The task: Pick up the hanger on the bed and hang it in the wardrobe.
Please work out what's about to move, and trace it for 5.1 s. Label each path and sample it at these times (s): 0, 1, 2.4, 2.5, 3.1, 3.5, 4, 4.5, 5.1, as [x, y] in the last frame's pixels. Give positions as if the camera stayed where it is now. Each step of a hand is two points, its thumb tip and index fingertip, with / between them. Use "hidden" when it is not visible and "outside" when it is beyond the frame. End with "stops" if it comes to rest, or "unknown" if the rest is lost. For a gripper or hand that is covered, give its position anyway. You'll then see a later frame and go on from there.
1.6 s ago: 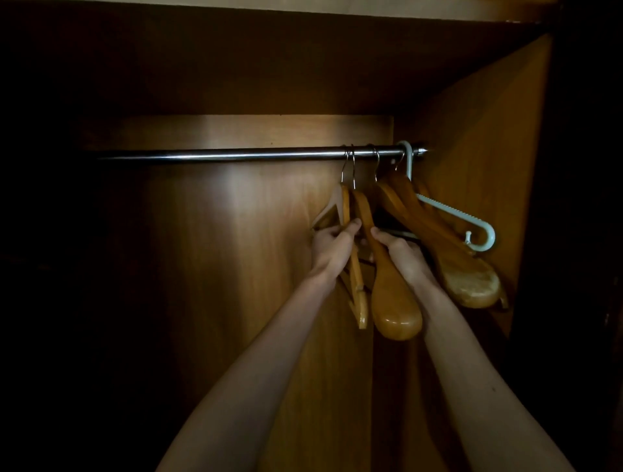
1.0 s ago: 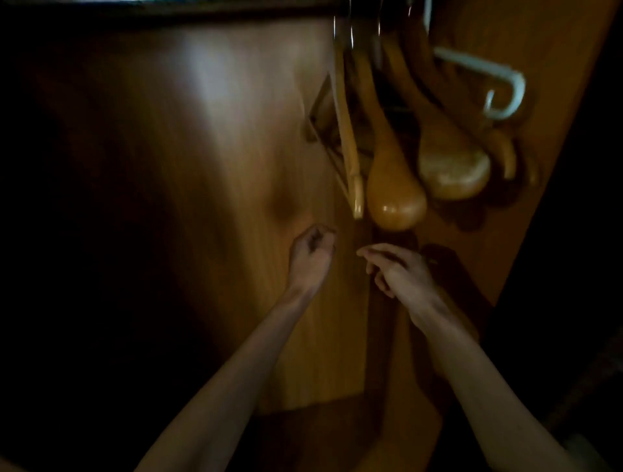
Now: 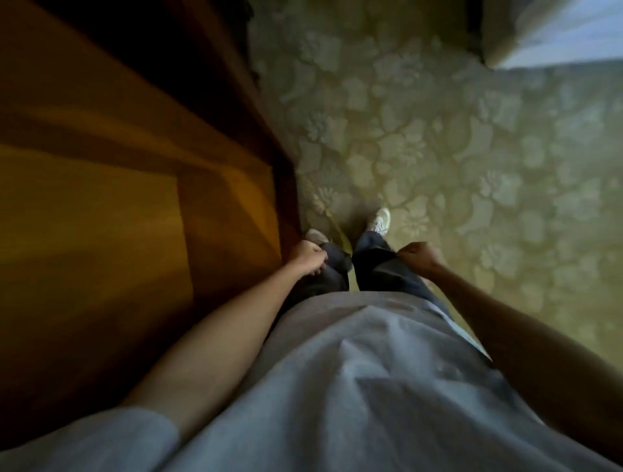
left hand: [318, 257]/[322, 266] [482, 218]/[478, 226] outside outside outside outside outside outside outside
right hand: [394, 256]/[397, 266] [593, 274]/[575, 276] outside outside outside outside outside outside outside

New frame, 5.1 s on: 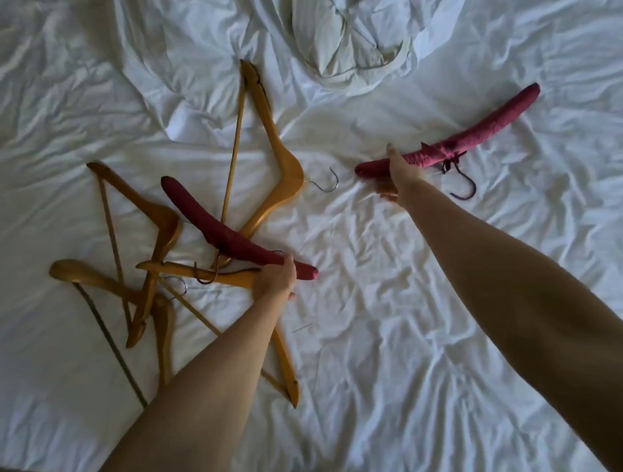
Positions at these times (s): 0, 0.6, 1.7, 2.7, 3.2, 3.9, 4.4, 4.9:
dark red padded hanger: [229, 241] [244, 257] [268, 259] outside outside outside outside outside
dark red padded hanger: [453, 146] [399, 218] [386, 217] outside outside outside outside outside
left hand: [284, 251]/[286, 282] [287, 299]/[273, 297] [296, 294]/[290, 300] outside outside outside outside outside
right hand: [385, 144]/[385, 173] [407, 292]/[409, 289] [314, 237]/[316, 246] outside outside outside outside outside

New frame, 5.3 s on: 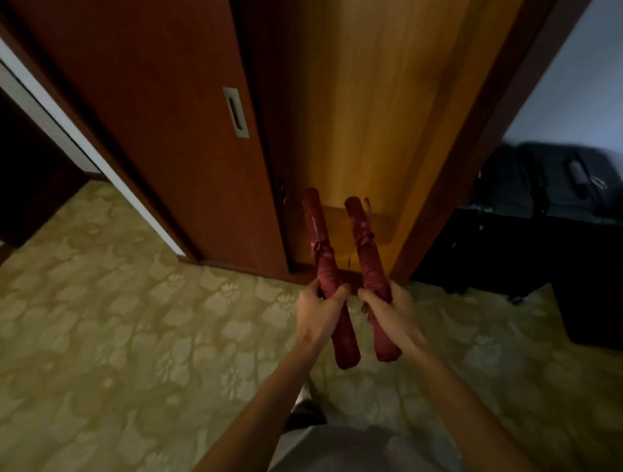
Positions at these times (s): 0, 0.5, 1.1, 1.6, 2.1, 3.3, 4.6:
dark red padded hanger: [327, 270] [319, 126] outside outside outside hidden hidden
dark red padded hanger: [371, 268] [362, 123] outside outside outside hidden hidden
left hand: [346, 287]/[339, 295] [331, 130]/[326, 147] outside outside outside [378, 123]/[379, 128] [335, 313]/[330, 309]
right hand: [361, 291]/[363, 291] [349, 129]/[351, 139] outside outside outside [382, 98]/[381, 98] [262, 318]/[263, 313]

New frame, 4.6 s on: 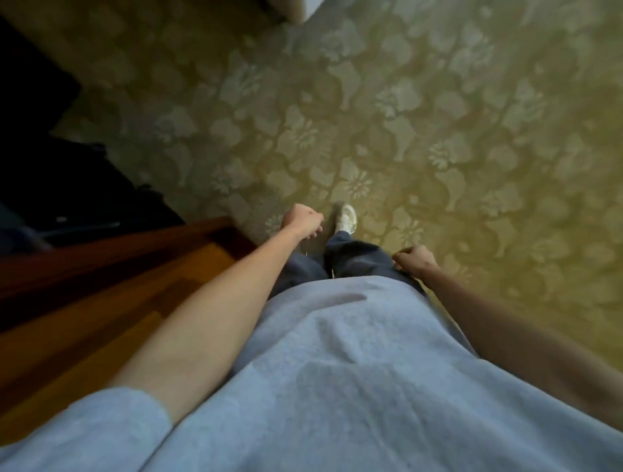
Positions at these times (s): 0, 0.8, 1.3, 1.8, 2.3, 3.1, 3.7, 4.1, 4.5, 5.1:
left hand: [319, 220]/[322, 227] [283, 83]/[288, 91] outside outside outside outside outside outside outside outside
right hand: [399, 260]/[394, 267] [403, 22]/[398, 38] outside outside outside outside outside outside outside outside

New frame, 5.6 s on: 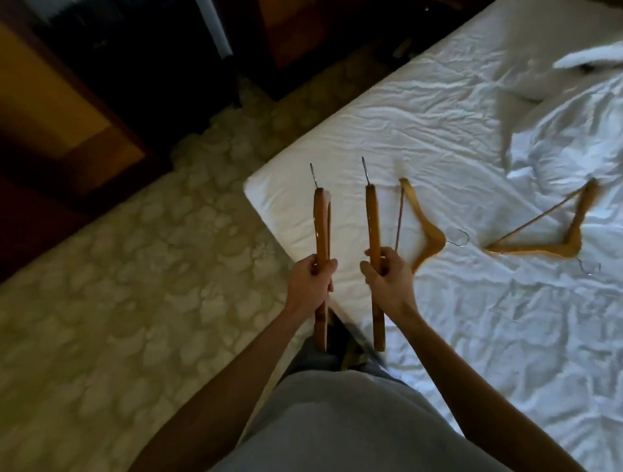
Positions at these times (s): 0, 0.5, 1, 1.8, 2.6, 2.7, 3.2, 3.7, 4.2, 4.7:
reddish wooden hanger with bar: [322, 248] [175, 270] [59, 240] outside outside outside outside outside outside outside
wooden hanger with bar: [374, 248] [201, 240] [68, 204] outside outside outside outside outside outside outside
left hand: [333, 258]/[332, 271] [170, 271]/[174, 280] [39, 233]/[45, 236] outside outside outside outside outside outside outside
right hand: [363, 260]/[366, 254] [182, 253]/[184, 254] [36, 211]/[38, 212] outside outside outside outside outside outside outside

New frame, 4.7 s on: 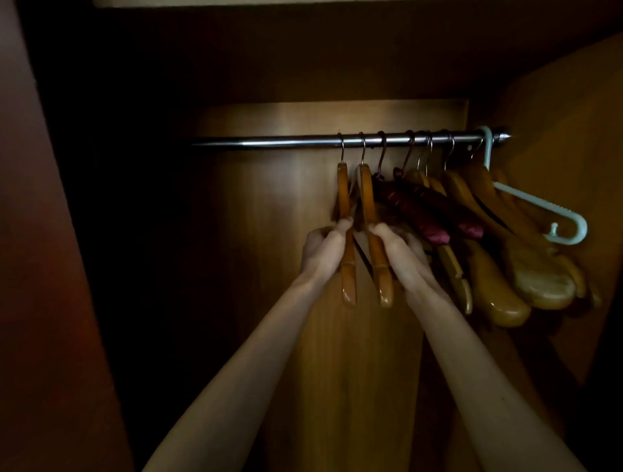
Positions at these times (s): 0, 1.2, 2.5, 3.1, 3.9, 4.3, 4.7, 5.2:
left hand: [348, 216]/[357, 231] outside unknown
right hand: [372, 222]/[376, 233] outside unknown

